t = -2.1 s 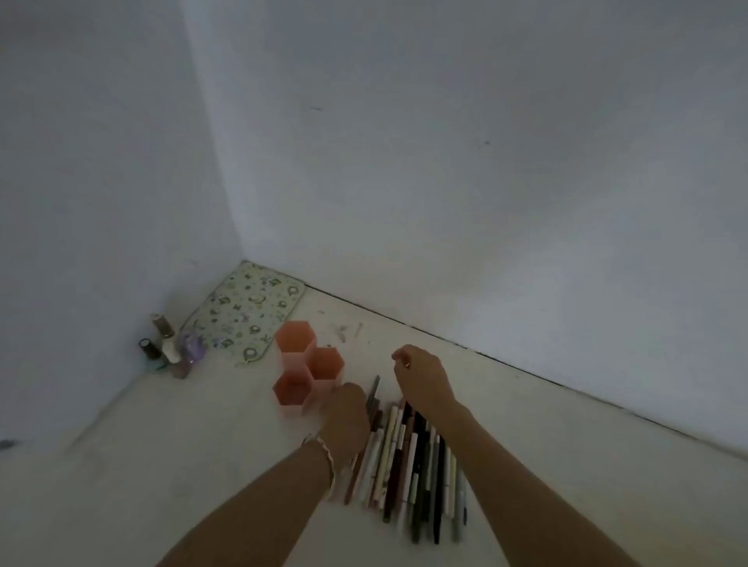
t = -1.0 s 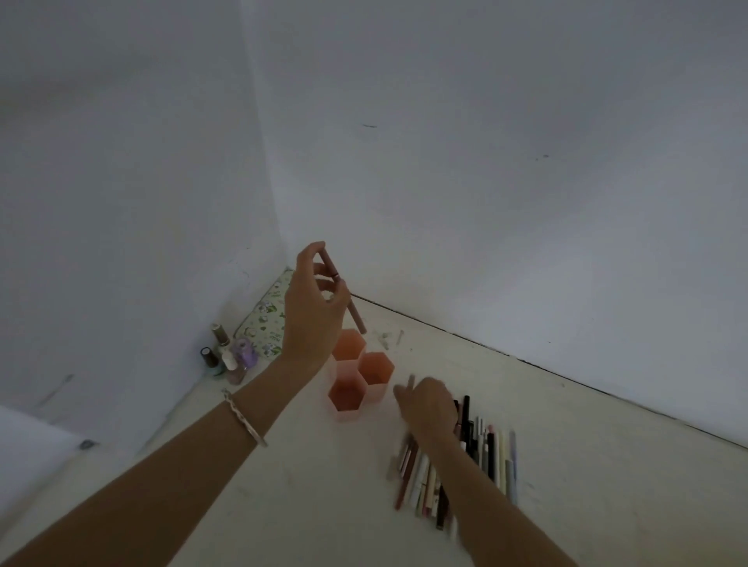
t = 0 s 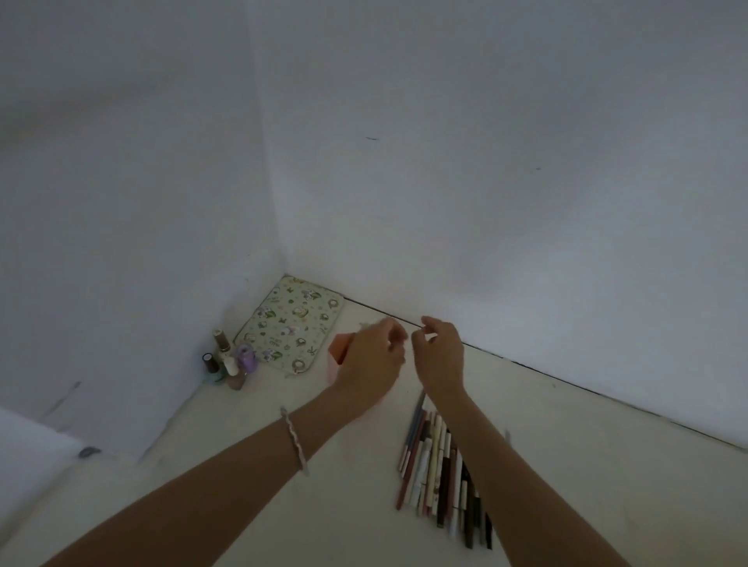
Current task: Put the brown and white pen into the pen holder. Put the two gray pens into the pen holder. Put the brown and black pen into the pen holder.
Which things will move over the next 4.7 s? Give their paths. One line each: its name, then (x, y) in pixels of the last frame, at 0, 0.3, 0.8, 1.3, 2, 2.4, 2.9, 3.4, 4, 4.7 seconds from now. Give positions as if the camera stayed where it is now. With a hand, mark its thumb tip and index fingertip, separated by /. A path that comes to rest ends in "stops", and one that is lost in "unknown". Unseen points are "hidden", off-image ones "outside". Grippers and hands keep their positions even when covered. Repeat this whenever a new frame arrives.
off-white pen: (376, 331) (359, 341) stops
gray pen: (413, 430) (409, 455) (436, 383) (378, 301) (343, 342) (343, 342) (343, 342) (343, 342) hidden hidden
gray pen: (411, 447) (412, 439) (412, 427) (412, 416) (379, 325) hidden hidden hidden hidden hidden
reddish-brown pen: (410, 468) (410, 468) (410, 468) (410, 468) (410, 468) (410, 468) (405, 485) (410, 354) (331, 289) hidden
white pen with dark brown cap: (414, 464) (414, 464) (414, 464) (414, 464) (414, 464) (414, 464) (401, 456) (389, 449) (427, 355) hidden
left hand: (394, 343)/(405, 340) (426, 420)/(427, 423) (435, 381)/(428, 379) (370, 275)/(368, 248) (311, 303)/(321, 297) (419, 390)/(424, 391) (419, 429)/(413, 427) (408, 331)/(402, 286) (337, 295)/(324, 257) (340, 315)/(348, 309)
right hand: (420, 331)/(424, 316) (465, 357)/(462, 342) (465, 362)/(459, 352) (424, 377)/(426, 387) (389, 310)/(389, 302) (463, 332)/(460, 318) (478, 371)/(472, 359) (399, 410)/(416, 422) (429, 339)/(435, 330) (377, 343)/(379, 335)

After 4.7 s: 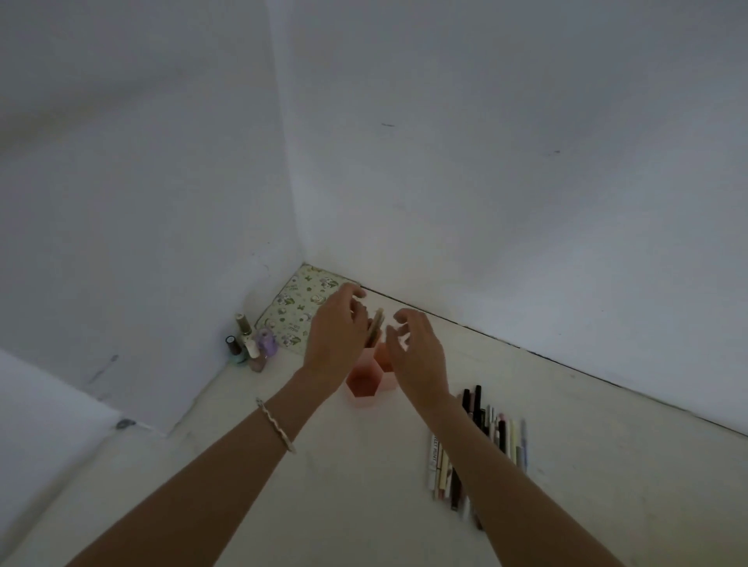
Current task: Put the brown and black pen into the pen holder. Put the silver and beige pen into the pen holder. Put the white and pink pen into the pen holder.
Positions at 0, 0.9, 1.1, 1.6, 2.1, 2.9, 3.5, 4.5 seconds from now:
silver-white pen: (432, 462) (452, 363) (442, 312) (362, 297) hidden hidden hidden hidden
beige pen: (443, 470) (443, 470) (440, 453) (453, 346) (373, 333) hidden hidden hidden
slim white pen: hidden hidden hidden (448, 452) (443, 464) (435, 481) (439, 350) hidden
pink and silver pen: hidden hidden hidden (450, 455) (450, 455) (450, 455) (424, 444) (399, 294)
left hand: (357, 299)/(365, 294) (447, 378)/(450, 336) (437, 329)/(435, 287) (353, 290)/(345, 257) (311, 316)/(326, 288) (435, 423)/(428, 416) (434, 335)/(417, 289) (315, 313)/(321, 288)
right hand: (392, 328)/(395, 320) (467, 387)/(467, 391) (449, 400)/(453, 413) (476, 306)/(473, 304) (384, 319)/(384, 310) (501, 365)/(489, 355) (431, 391)/(440, 382) (409, 291)/(430, 268)

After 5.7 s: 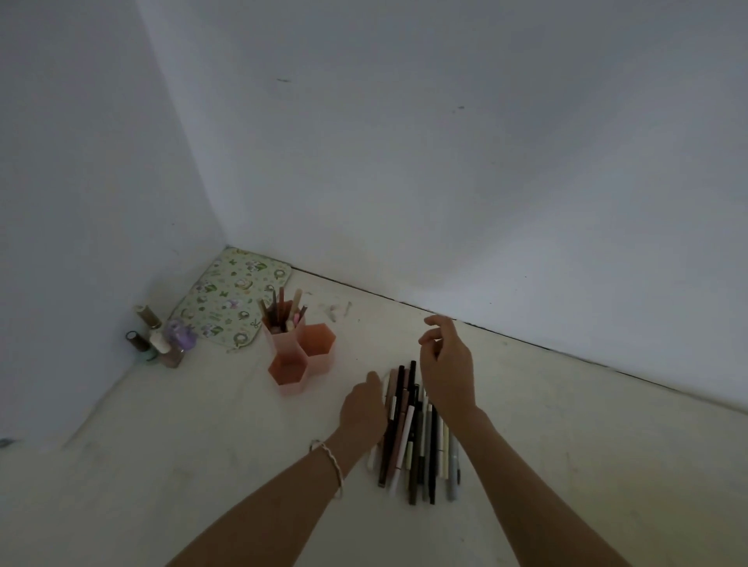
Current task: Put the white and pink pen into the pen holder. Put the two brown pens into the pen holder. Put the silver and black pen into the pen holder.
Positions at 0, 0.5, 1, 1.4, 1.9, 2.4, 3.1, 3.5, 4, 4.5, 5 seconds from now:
white pen: (379, 433) (358, 327) (350, 333) (324, 304) hidden hidden (268, 320) (268, 320) hidden hidden hidden
light brown pen: hidden (378, 431) (379, 421) (390, 350) (367, 307) hidden hidden hidden hidden hidden hidden
slim silver pen: hidden hidden (361, 418) (361, 418) (361, 418) (366, 399) (373, 377) (380, 358) (274, 282) (252, 271) hidden
dark pen with silver end: (387, 444) (387, 444) (387, 444) (387, 444) (387, 444) (387, 444) (387, 444) (384, 451) (360, 383) (345, 323) (295, 291)
left hand: (375, 398)/(374, 379) (363, 343)/(364, 299) (355, 347)/(356, 302) (330, 315)/(322, 270) (265, 303)/(269, 289) (256, 303)/(269, 276) (372, 398)/(365, 371) (383, 350)/(376, 291) (287, 285)/(258, 241) (261, 269)/(230, 229) (237, 296)/(242, 271)
right hand: (431, 345)/(424, 325) (384, 380)/(387, 382) (389, 372)/(390, 370) (396, 341)/(406, 315) (385, 296)/(390, 267) (296, 305)/(287, 292) (427, 356)/(415, 341) (388, 395)/(399, 402) (369, 347)/(371, 353) (374, 293)/(382, 278) (339, 269)/(346, 257)

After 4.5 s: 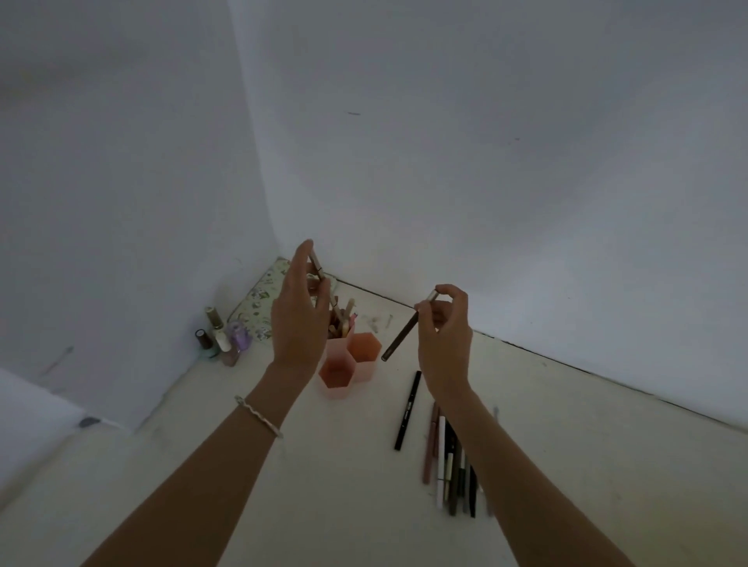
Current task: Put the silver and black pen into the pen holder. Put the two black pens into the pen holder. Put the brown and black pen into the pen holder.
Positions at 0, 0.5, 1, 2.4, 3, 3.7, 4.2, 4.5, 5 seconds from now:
dark pen with silver end: (407, 329) (367, 297) hidden hidden hidden hidden hidden hidden hidden
black pen: (408, 410) (408, 410) (408, 410) (349, 292) hidden hidden hidden hidden hidden
pale pinkish-white pen: (441, 462) (441, 462) (441, 462) (445, 364) (359, 300) hidden hidden hidden hidden
rose-brown pen: (430, 444) (430, 444) (430, 444) (430, 444) (430, 444) (438, 395) (444, 357) (415, 317) hidden
thick black pen: hidden hidden hidden (451, 416) (451, 416) (451, 416) (449, 419) (451, 389) (421, 306)
left hand: (326, 278)/(306, 241) (300, 302)/(305, 279) (378, 330)/(388, 307) (352, 287)/(325, 247) (300, 312)/(305, 282) (426, 420)/(421, 402) (442, 348)/(443, 307) (405, 311)/(399, 270) (332, 301)/(331, 280)
right hand: (426, 305)/(434, 291) (397, 281)/(404, 270) (416, 316)/(409, 296) (447, 337)/(451, 350) (382, 279)/(379, 278) (479, 345)/(466, 337) (460, 371)/(467, 381) (459, 350)/(470, 364) (449, 274)/(454, 260)

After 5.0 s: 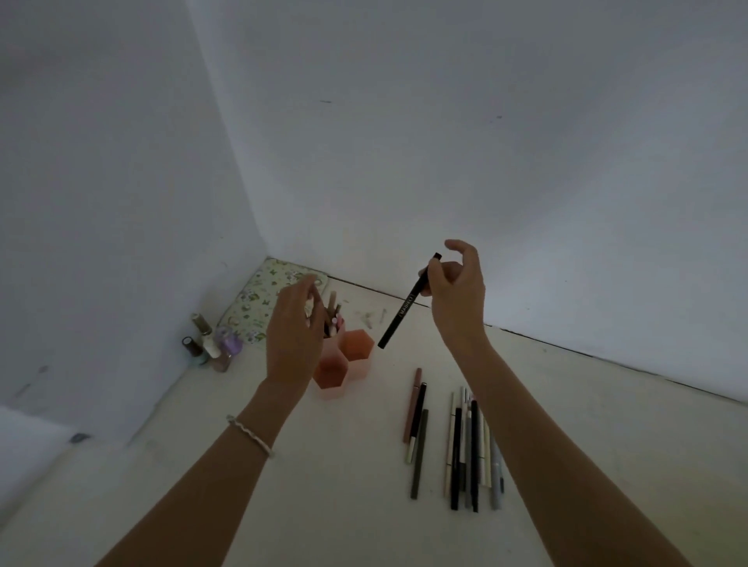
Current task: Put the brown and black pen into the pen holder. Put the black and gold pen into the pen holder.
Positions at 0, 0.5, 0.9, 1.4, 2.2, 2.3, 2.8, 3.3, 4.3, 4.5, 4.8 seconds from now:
thick black pen: (409, 300) (334, 306) (334, 320) hidden hidden hidden hidden hidden hidden hidden hidden
rose-brown pen: (413, 404) (413, 404) (413, 404) (420, 389) (322, 274) (307, 280) hidden hidden hidden hidden hidden
black pen with silver cap: (416, 422) (416, 422) (416, 422) (416, 422) (434, 333) (432, 313) (350, 290) (322, 312) (331, 314) stops
dark olive-brown pen: (420, 454) (420, 454) (420, 454) (420, 454) (420, 454) (420, 454) (420, 454) (420, 454) (441, 455) (431, 389) (411, 349)
left hand: (317, 300)/(315, 278) (267, 301)/(273, 268) (396, 349)/(403, 340) (413, 399)/(406, 387) (316, 268)/(289, 222) (303, 273)/(281, 233) (279, 309)/(282, 281) (296, 304)/(297, 272) (437, 430)/(430, 414) (428, 379)/(422, 365) (407, 331)/(394, 287)
right hand: (437, 265)/(441, 250) (342, 291)/(339, 289) (432, 308)/(421, 288) (472, 352)/(458, 347) (446, 309)/(448, 289) (448, 291)/(454, 272) (366, 276)/(378, 263) (336, 302)/(324, 287) (499, 367)/(484, 347) (466, 373)/(469, 383) (449, 392)/(453, 399)

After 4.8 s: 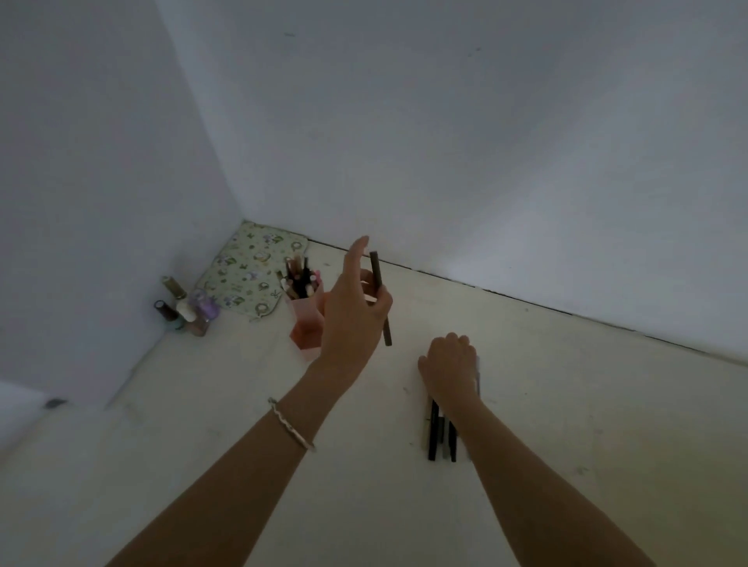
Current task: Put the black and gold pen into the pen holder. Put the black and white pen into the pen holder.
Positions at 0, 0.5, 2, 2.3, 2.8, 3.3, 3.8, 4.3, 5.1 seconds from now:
dark olive-brown pen: (381, 298) (377, 302) (252, 275) (224, 231) (256, 253) hidden hidden hidden hidden
slim gold pen: (427, 423) (423, 402) (353, 248) (349, 251) (350, 253) (294, 227) hidden hidden hidden
long black pen: (434, 429) (434, 429) (434, 429) (434, 429) (434, 429) (434, 429) (434, 429) (423, 409) (398, 314)
left hand: (384, 288)/(369, 241) (385, 290)/(377, 251) (272, 278)/(271, 270) (232, 225)/(228, 211) (273, 237)/(276, 218) (236, 261)/(224, 230) (319, 276)/(328, 260) (426, 389)/(410, 362) (403, 306)/(393, 259)
right hand: (430, 351)/(434, 358) (432, 349)/(436, 362) (407, 233)/(415, 216) (406, 235)/(412, 219) (408, 239)/(416, 222) (347, 218)/(349, 200) (380, 255)/(374, 233) (497, 311)/(485, 295) (416, 363)/(425, 378)

